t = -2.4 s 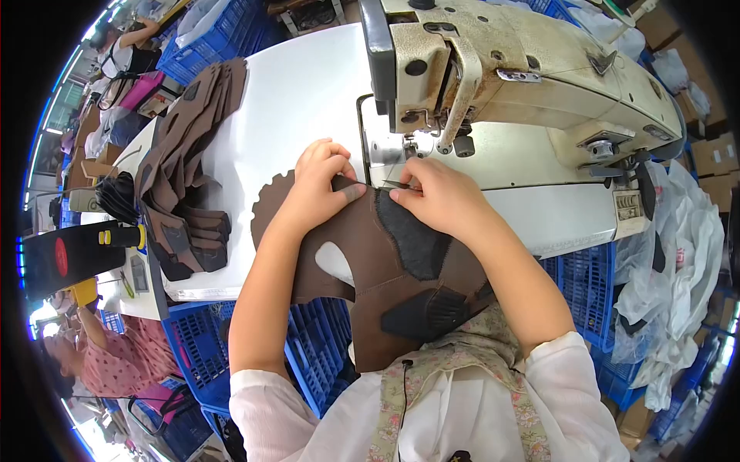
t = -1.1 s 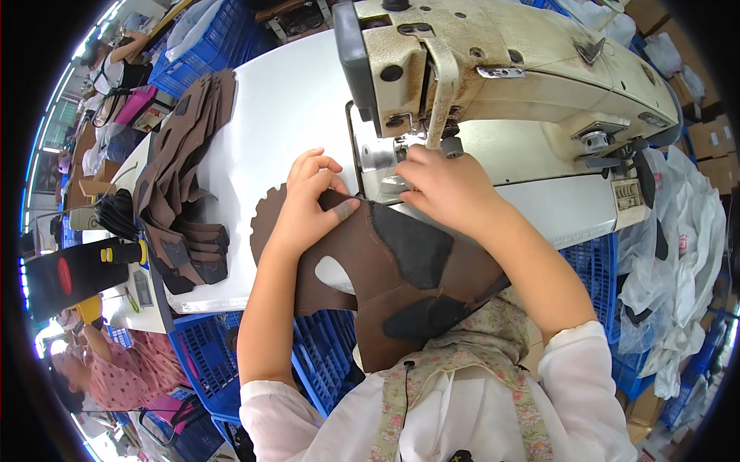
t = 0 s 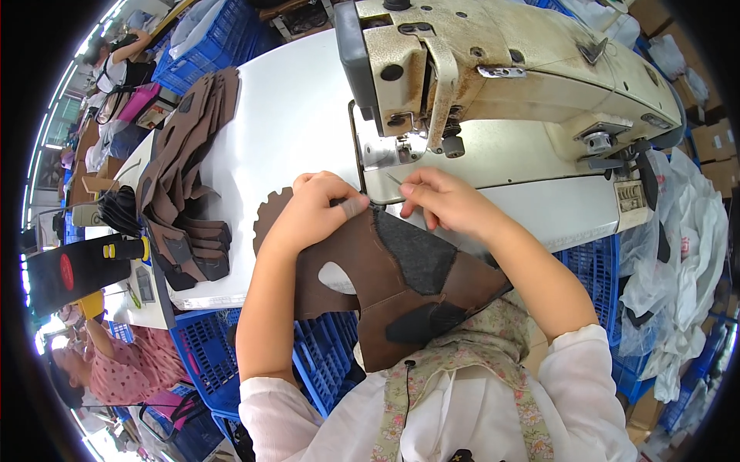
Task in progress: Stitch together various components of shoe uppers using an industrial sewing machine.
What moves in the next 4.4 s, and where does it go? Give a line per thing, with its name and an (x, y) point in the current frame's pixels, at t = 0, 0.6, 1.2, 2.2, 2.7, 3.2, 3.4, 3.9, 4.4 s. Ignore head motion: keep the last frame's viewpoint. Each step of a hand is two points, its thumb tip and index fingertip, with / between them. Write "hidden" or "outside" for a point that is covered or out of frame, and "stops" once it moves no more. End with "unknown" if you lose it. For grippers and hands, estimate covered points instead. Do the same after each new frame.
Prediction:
brown shoe upper with black panels: (379, 273) (379, 274) (379, 273) (380, 281) (283, 443) outside outside stops
orange-handled thread snips: (400, 182) (393, 200) (387, 202) (419, 226) (327, 370) (308, 364) (320, 347) (360, 289) hidden
brown shoe upper with black panels: (171, 171) (171, 171) (171, 171) (171, 171) (171, 171) (171, 171) (171, 171) (171, 171) (181, 188)
left hand: (361, 208)/(353, 206) (372, 188)/(359, 199) (378, 183)/(369, 193) (373, 328)/(377, 309) outside/(298, 453) outside outside (207, 345)/(178, 329) (168, 254)/(149, 214)
right hand: (403, 187)/(401, 192) (396, 205)/(399, 206) (390, 213)/(401, 209) (416, 242)/(415, 225) (343, 326)/(325, 307) (323, 344)/(317, 336) (339, 331)/(333, 322) (373, 282)/(366, 273) (440, 279)/(432, 267)

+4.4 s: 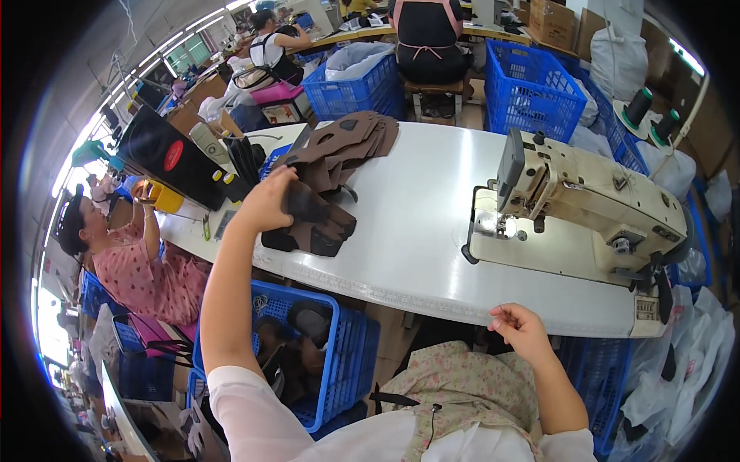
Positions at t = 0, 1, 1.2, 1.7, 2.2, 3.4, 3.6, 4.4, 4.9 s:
brown shoe upper with black panels: (314, 179) (398, 264) (422, 280) (423, 286) (430, 286) (454, 325) stops
black fabric patch: hidden (669, 295) (669, 295) (664, 284) (675, 282) (575, 358) stops
left hand: (289, 213)/(296, 175) (457, 360)/(467, 316) (477, 360)/(482, 316) (487, 367)/(488, 324) (493, 365)/(491, 323) (494, 264)/(502, 251) (508, 254)/(510, 231) (488, 259)/(483, 242) (493, 239)/(480, 236)
right hand: (495, 322)/(491, 314) (625, 313)/(624, 303) (634, 313)/(634, 300) (652, 290)/(665, 284) (662, 281)/(670, 281) (580, 378)/(546, 351) stops

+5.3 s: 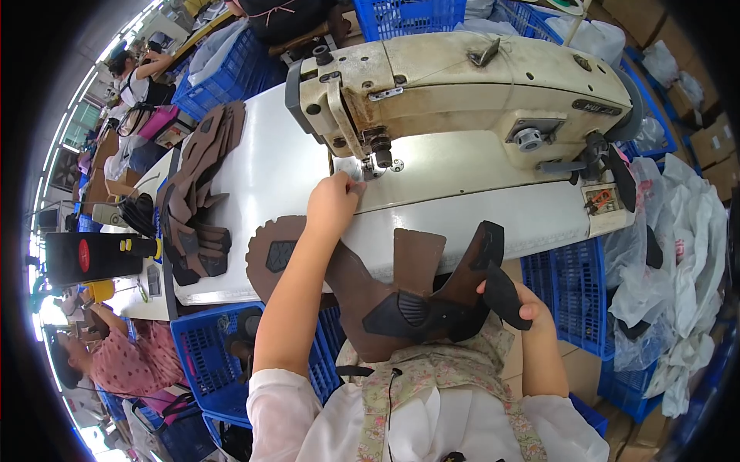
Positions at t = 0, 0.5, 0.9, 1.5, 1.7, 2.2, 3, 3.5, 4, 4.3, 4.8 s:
brown shoe upper with black panels: (362, 289) (364, 289) (362, 290) (362, 291) (361, 291) (370, 288) (374, 288) (390, 259) (388, 248) (390, 243) (377, 255)
black fabric patch: (504, 298) (505, 296) (504, 296) (504, 295) (504, 296) (511, 289) (520, 268) (473, 239) (388, 198) (385, 193) (366, 191)
left hand: (362, 185)/(349, 192) (373, 189)/(361, 188) (375, 187)/(370, 186) (345, 187)/(341, 184) (331, 163)/(329, 158) (343, 191)/(340, 177) (345, 293)/(372, 254) (363, 250)/(387, 218) (359, 243)/(376, 205) (365, 235)/(379, 202) (346, 242)/(363, 206)
right hand: (524, 313)/(480, 287) (525, 311)/(481, 286) (523, 313)/(480, 290) (524, 312)/(479, 289) (523, 313)/(480, 290) (532, 300)/(489, 276) (547, 278)/(500, 251) (462, 272)/(482, 206) (396, 221)/(395, 194) (396, 219)/(397, 192) (375, 217)/(379, 198)

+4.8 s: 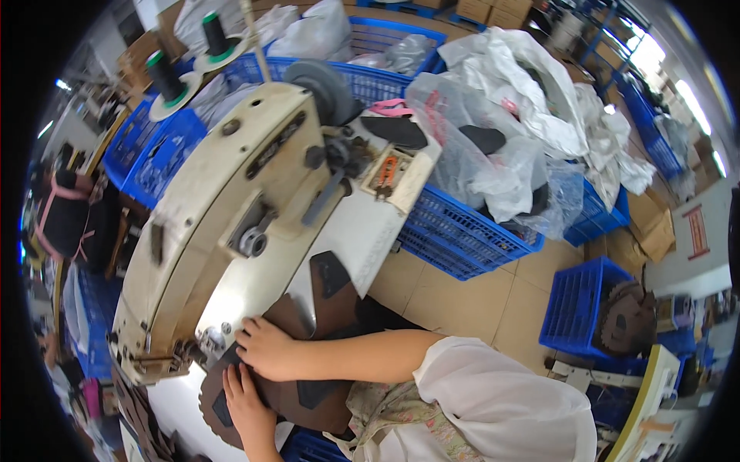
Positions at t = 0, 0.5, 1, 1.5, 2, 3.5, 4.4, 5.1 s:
brown shoe upper with black panels: (283, 387) (271, 387) (267, 355) (259, 351) (254, 377) (313, 365) (286, 366) (283, 359)
black fabric patch: (231, 356) hidden hidden hidden (230, 351) hidden (256, 333) (237, 331)
left hand: (258, 398)/(240, 368) (249, 398)/(234, 364) (235, 396)/(224, 361) (233, 388)/(220, 359) (233, 400)/(218, 364) (264, 420)/(239, 396) (259, 374)/(239, 351) (258, 363)/(236, 342)
right hand: (254, 366)/(244, 350) (241, 363)/(239, 352) (227, 368)/(226, 359) (220, 369)/(213, 354) (441, 249)/(437, 251) (460, 240)/(459, 225) (318, 328)/(302, 317) (255, 336)/(239, 329)

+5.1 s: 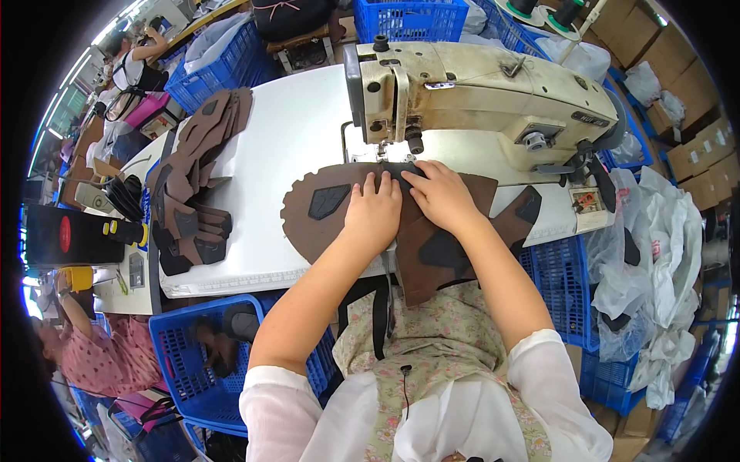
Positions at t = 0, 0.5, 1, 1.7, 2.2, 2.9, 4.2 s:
brown shoe upper with black panels: (410, 229) (408, 232) (408, 231) (402, 225) (406, 226) (405, 225) (398, 217)
left hand: (386, 210)/(390, 180) (381, 217)/(390, 183) (379, 219)/(390, 183) (375, 209)/(391, 176) (382, 205)/(392, 177) (378, 204)/(392, 175) (363, 213)/(383, 184)

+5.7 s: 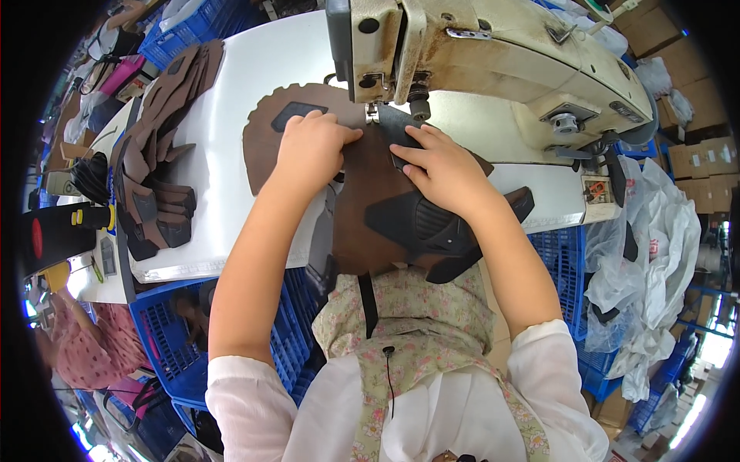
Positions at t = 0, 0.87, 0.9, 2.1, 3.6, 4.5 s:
brown shoe upper with black panels: (370, 179) (373, 181) (372, 179) (357, 169) (364, 154) (345, 139)
left hand: (329, 152)/(354, 134) (357, 168)/(355, 137) (357, 169)/(356, 137) (339, 145)/(350, 123) (354, 147)/(345, 125) (338, 125)/(342, 111)
right hand: (410, 168)/(399, 148) (422, 177)/(410, 164) (422, 176)/(410, 163) (395, 171)/(386, 161) (387, 154)/(389, 128) (378, 164)/(390, 137)

